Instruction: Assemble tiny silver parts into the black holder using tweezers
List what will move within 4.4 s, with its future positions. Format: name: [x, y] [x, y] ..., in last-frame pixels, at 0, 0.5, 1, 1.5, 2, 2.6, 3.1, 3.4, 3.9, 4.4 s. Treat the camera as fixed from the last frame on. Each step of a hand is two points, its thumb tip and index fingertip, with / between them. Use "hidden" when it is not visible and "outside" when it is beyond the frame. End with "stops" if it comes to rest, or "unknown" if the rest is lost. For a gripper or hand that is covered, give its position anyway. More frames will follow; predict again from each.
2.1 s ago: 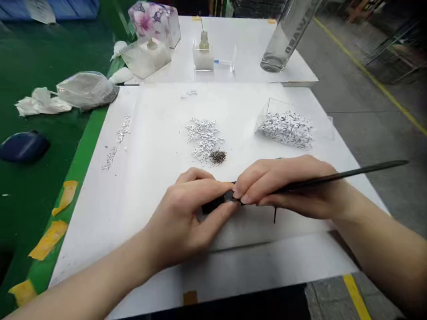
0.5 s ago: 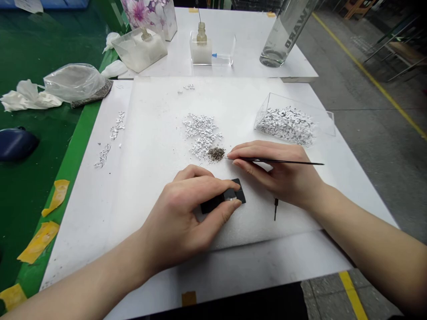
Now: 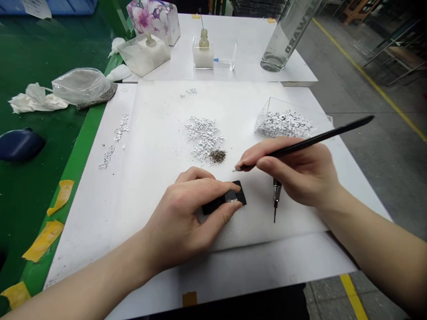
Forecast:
long black tweezers: [304, 144] [311, 174] [310, 173] [307, 169] [308, 168] [308, 167] [306, 166] [304, 167] [303, 165] [306, 168]
left hand: [234, 202]/[244, 197] [230, 201]/[241, 202] stops
right hand: [252, 165]/[244, 166] [258, 209]/[245, 207] [256, 206]/[245, 206] [259, 203]/[247, 203] [259, 203]/[246, 203] [257, 200]/[245, 202] [257, 200]/[246, 202] [256, 198]/[244, 200] [258, 198]/[246, 200] [258, 201]/[246, 203]

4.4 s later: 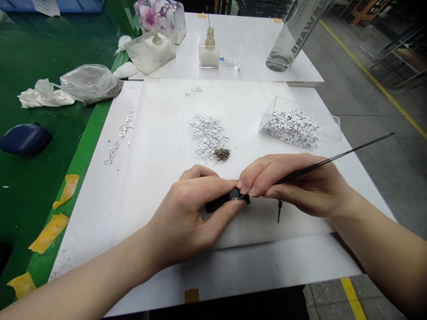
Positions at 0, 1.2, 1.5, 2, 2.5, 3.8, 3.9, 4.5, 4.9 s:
long black tweezers: [315, 165] [315, 167] [321, 172] [335, 178] [330, 176] [329, 177] [324, 175] [285, 155] [282, 160]
left hand: [237, 200]/[245, 201] [239, 202]/[246, 203] [239, 203]/[246, 202] [237, 200]/[244, 201] [239, 200]/[247, 203] [235, 201]/[248, 200] [235, 200]/[248, 202] [234, 199]/[246, 189] [236, 201]/[247, 189]
right hand: [264, 199]/[251, 200] [265, 201]/[253, 202] [267, 206]/[254, 208] [267, 209]/[252, 211] [267, 208]/[253, 210] [269, 207]/[253, 209] [267, 208]/[255, 210] [243, 161]/[235, 158] [240, 164]/[232, 162]

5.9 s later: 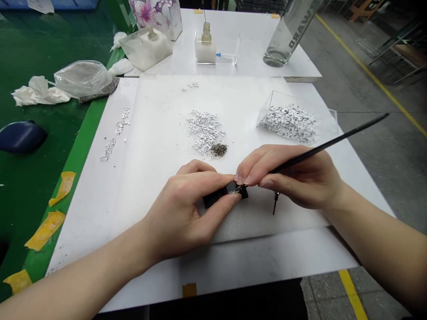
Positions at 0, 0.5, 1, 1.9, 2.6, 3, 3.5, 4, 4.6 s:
long black tweezers: [312, 152] [312, 152] [313, 151] [310, 149] [308, 152] [307, 153] [308, 153] [320, 160] [308, 156]
right hand: [257, 186]/[247, 189] [255, 186]/[245, 187] [257, 186]/[247, 189] [257, 183]/[247, 186] [259, 187]/[249, 192] [258, 188]/[246, 189] [258, 189]/[246, 190] [260, 195]/[249, 198] [260, 190]/[250, 195]

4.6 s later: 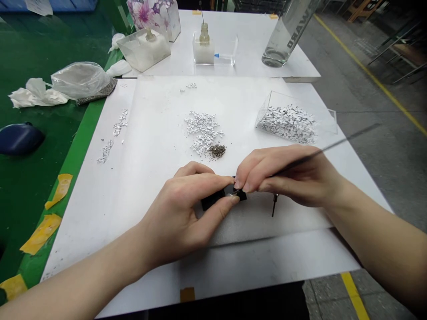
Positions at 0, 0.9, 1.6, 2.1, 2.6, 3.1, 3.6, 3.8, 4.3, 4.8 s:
long black tweezers: [307, 158] [272, 155] [318, 160] [325, 177] [325, 170] [326, 175] [327, 176] [323, 169] [327, 176] [330, 173]
right hand: [258, 192]/[249, 198] [233, 163]/[224, 161] [259, 199]/[245, 198] [258, 207]/[242, 206] [258, 203]/[242, 203] [259, 205]/[243, 205] [259, 206]/[242, 206] [258, 202]/[245, 204] [256, 205]/[244, 207] [257, 204]/[242, 207]

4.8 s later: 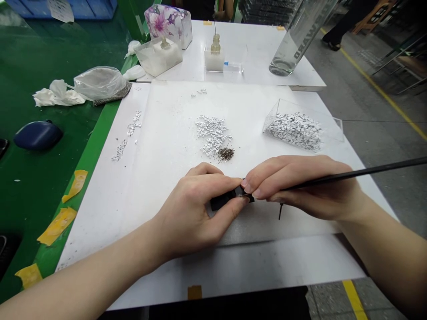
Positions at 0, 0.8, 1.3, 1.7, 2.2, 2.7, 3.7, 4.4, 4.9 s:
long black tweezers: [340, 176] [336, 172] [333, 171] [335, 171] [338, 183] [337, 184] [337, 174] [336, 171] [335, 171]

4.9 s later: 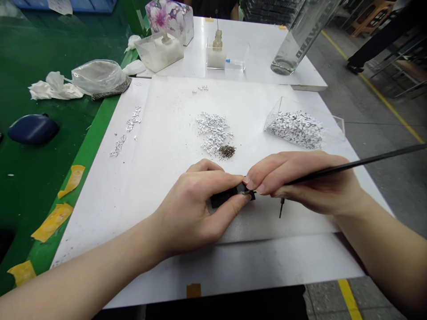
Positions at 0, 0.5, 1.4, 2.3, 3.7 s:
long black tweezers: [340, 167] [340, 166] [335, 165] [331, 164] [325, 196]
black rectangular holder: [232, 193] [232, 194] [232, 193] [232, 194] [275, 257]
left hand: [245, 196]/[257, 197] [244, 195]/[256, 196] [244, 196]/[254, 196] [245, 196]/[254, 194] [291, 273]/[292, 249]
right hand: [270, 200]/[259, 199] [272, 200]/[259, 199] [269, 197]/[259, 198] [269, 195]/[259, 198] [319, 186]/[293, 171]

